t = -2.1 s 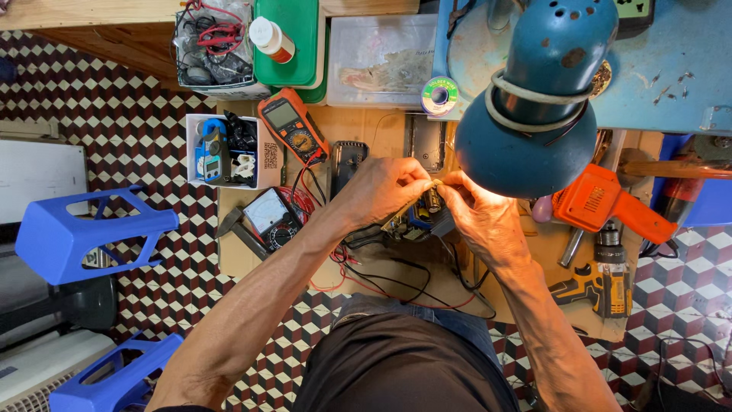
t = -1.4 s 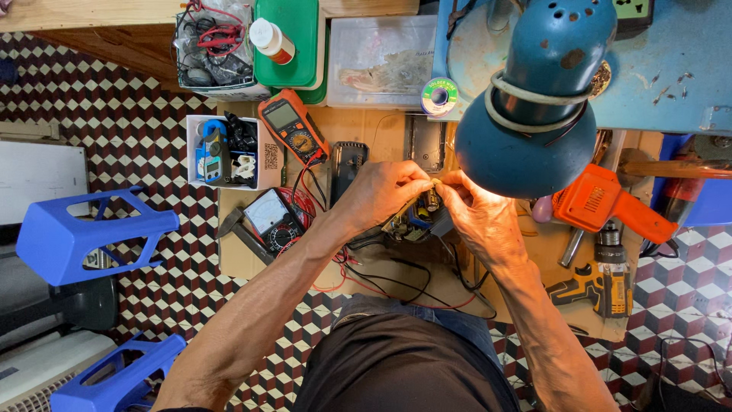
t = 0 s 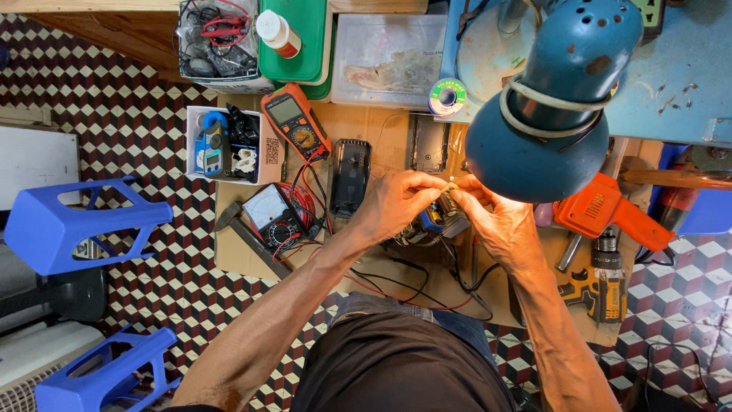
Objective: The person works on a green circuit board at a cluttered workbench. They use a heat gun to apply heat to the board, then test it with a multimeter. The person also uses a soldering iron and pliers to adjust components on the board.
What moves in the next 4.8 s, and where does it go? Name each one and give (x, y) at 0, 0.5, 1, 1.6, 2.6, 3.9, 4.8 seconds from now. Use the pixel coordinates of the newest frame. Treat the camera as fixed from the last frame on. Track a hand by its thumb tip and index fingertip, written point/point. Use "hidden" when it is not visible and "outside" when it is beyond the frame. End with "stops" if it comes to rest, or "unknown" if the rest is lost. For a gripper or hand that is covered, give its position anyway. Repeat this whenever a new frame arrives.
green circuit board: (435, 213) (463, 219) (363, 262) (331, 248) (354, 225) (352, 242) (374, 223)
orange soldering gun: (602, 209) (602, 209) (602, 209) (602, 209) (521, 219) outside (540, 196)
left hand: (437, 193)/(443, 187) (445, 197)/(448, 186) (369, 247)/(374, 216) (340, 234)/(350, 219) (358, 202)/(363, 190) (359, 221)/(367, 205) (382, 199)/(385, 189)
right hand: (455, 196)/(458, 184) (447, 236)/(480, 207) (362, 269)/(394, 235) (336, 259)/(339, 215) (531, 241)/(548, 208) (473, 397)/(478, 386) (510, 193)/(510, 202)

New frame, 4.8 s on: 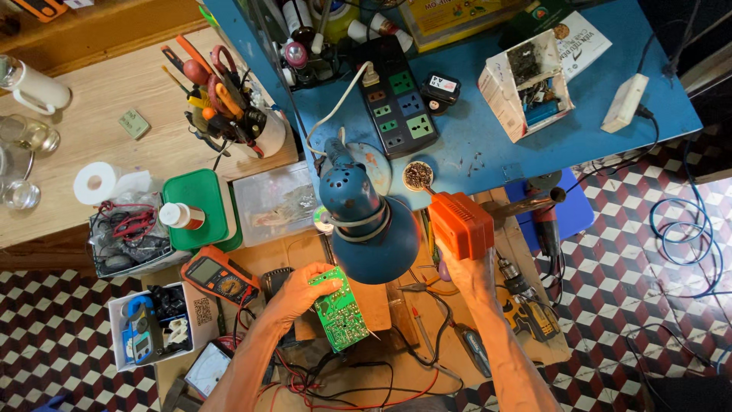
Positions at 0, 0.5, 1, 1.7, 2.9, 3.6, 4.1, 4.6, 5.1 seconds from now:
orange soldering gun: (460, 227) (456, 223) (457, 223) (437, 311) (367, 328) (365, 328) (373, 328) stops
right hand: (437, 234)/(441, 241) (433, 235)/(441, 229) (431, 236)/(440, 231) (413, 312)/(419, 299) (352, 337)/(357, 326) (352, 338)/(356, 327) (358, 338)/(363, 328) stops

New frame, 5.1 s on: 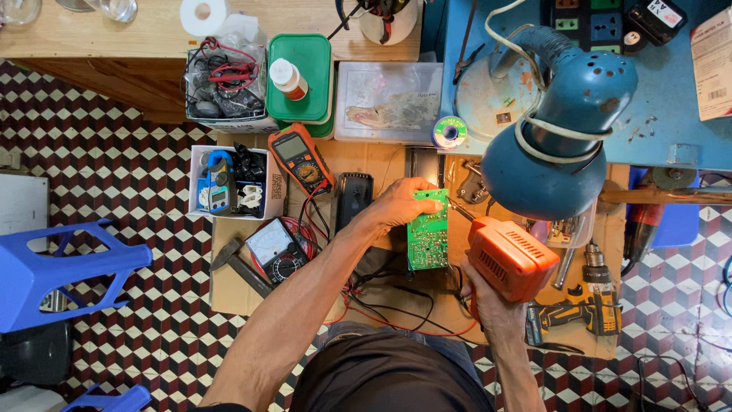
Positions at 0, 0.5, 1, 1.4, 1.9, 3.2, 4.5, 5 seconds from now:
green circuit board: (428, 230) (429, 230) (429, 230) (429, 230) (430, 229) (433, 226) (419, 235) (269, 250)
orange soldering gun: (510, 261) (515, 262) (518, 263) (517, 265) (530, 295) (587, 237) stops
left hand: (438, 207)/(436, 196) (439, 207)/(437, 195) (441, 207)/(439, 191) (440, 207)/(438, 191) (440, 206)/(438, 193) (407, 212)/(400, 203) (403, 223)/(415, 218) (258, 240)/(293, 225)
right hand: (464, 264)/(467, 256) (469, 268)/(472, 264) (469, 267)/(476, 255) (469, 269)/(474, 256) (501, 295)/(511, 292) (462, 241)/(488, 221) (433, 246)/(436, 219) (434, 297)/(427, 276)

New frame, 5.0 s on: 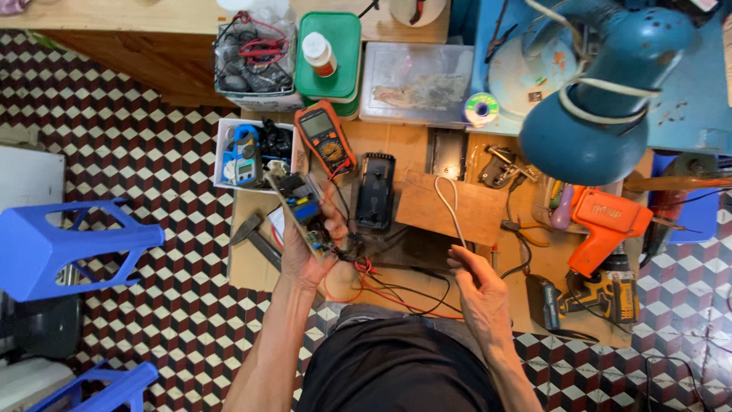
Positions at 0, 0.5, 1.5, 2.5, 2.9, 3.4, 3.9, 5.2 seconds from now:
green circuit board: (300, 214) (226, 242) (426, 205) (426, 186) (422, 187) (417, 191) (417, 191) (452, 163)
black power cord with plug: (516, 182) (516, 182) (516, 182) (514, 197) (503, 267) (563, 297) (618, 317) (571, 207)
left hand: (291, 202)/(325, 190) (223, 244)/(260, 211) (420, 208)/(421, 183) (363, 249)/(358, 229) (401, 219)/(387, 193) (459, 310)/(465, 300) (535, 396)/(549, 382) (436, 206)/(416, 187)
right hand: (458, 267)/(451, 247) (355, 281)/(352, 264) (385, 358)/(383, 351) (508, 262)/(513, 263) (537, 293)/(541, 284) (536, 384)/(549, 376) (631, 367)/(599, 333) (603, 219)/(583, 210)

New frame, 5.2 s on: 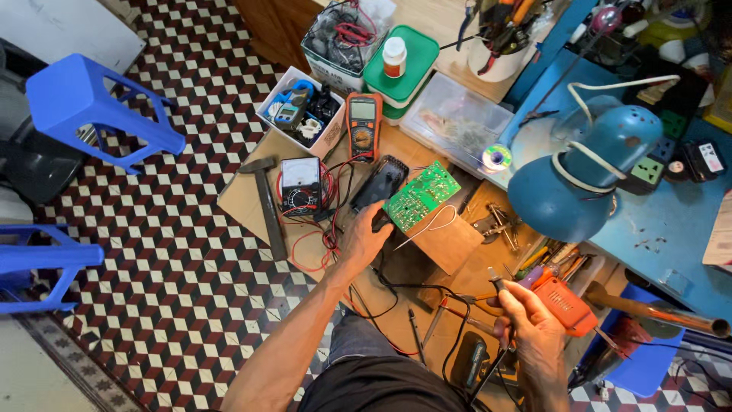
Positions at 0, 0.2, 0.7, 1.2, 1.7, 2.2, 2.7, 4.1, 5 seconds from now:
green circuit board: (421, 197) (421, 196) (417, 196) (419, 195) (422, 194) (432, 197) (430, 187) (408, 178) (405, 181)
black power cord with plug: (498, 283) (479, 278) (462, 279) (461, 293) (449, 303) (459, 304) (464, 289) (459, 279) (456, 274)
left hand: (391, 225)/(383, 201) (388, 225)/(383, 204) (375, 213)/(378, 203) (378, 192)/(384, 189) (413, 209)/(396, 172) (428, 222)/(421, 175) (427, 206)/(439, 173) (409, 168)/(419, 152) (406, 172)/(416, 157)
right hand: (508, 296)/(500, 284) (491, 289)/(484, 280) (475, 290)/(469, 281) (474, 302)/(469, 293) (463, 313)/(457, 305) (467, 316)/(460, 306) (469, 305)/(462, 296) (463, 294)/(457, 288) (461, 291)/(454, 285)

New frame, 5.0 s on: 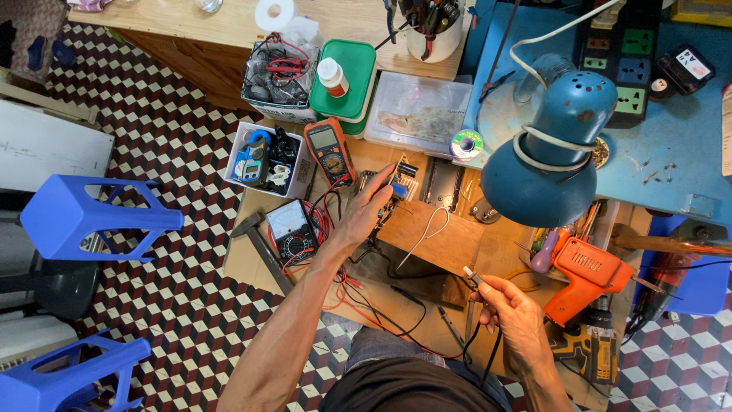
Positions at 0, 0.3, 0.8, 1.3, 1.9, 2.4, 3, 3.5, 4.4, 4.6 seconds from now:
green circuit board: (392, 192) (396, 191) (408, 189) (432, 222) (431, 227) (428, 222) stops
black power cord with plug: (475, 278) (475, 280) (441, 258) (472, 296) (695, 252) (720, 81) (681, 75) (661, 82) (647, 88) (640, 87)
bent white wire: (429, 232) (429, 232) (429, 232) (448, 301) (479, 333) stops
left hand: (387, 188)/(393, 167) (400, 198)/(402, 169) (409, 217)/(414, 182) (427, 248)/(437, 207) (428, 260)/(409, 205) (514, 322)/(510, 285) (484, 309)/(484, 290) (605, 343)/(613, 312) (628, 349)/(630, 321) (606, 346)/(609, 321)
right hand: (487, 287)/(478, 281) (485, 288)/(479, 280) (430, 260)/(433, 225) (474, 299)/(475, 290) (705, 264)/(699, 254) (717, 93)/outside (677, 84)/(676, 63) (670, 89)/(665, 70) (658, 91)/(656, 81) (658, 93)/(650, 80)

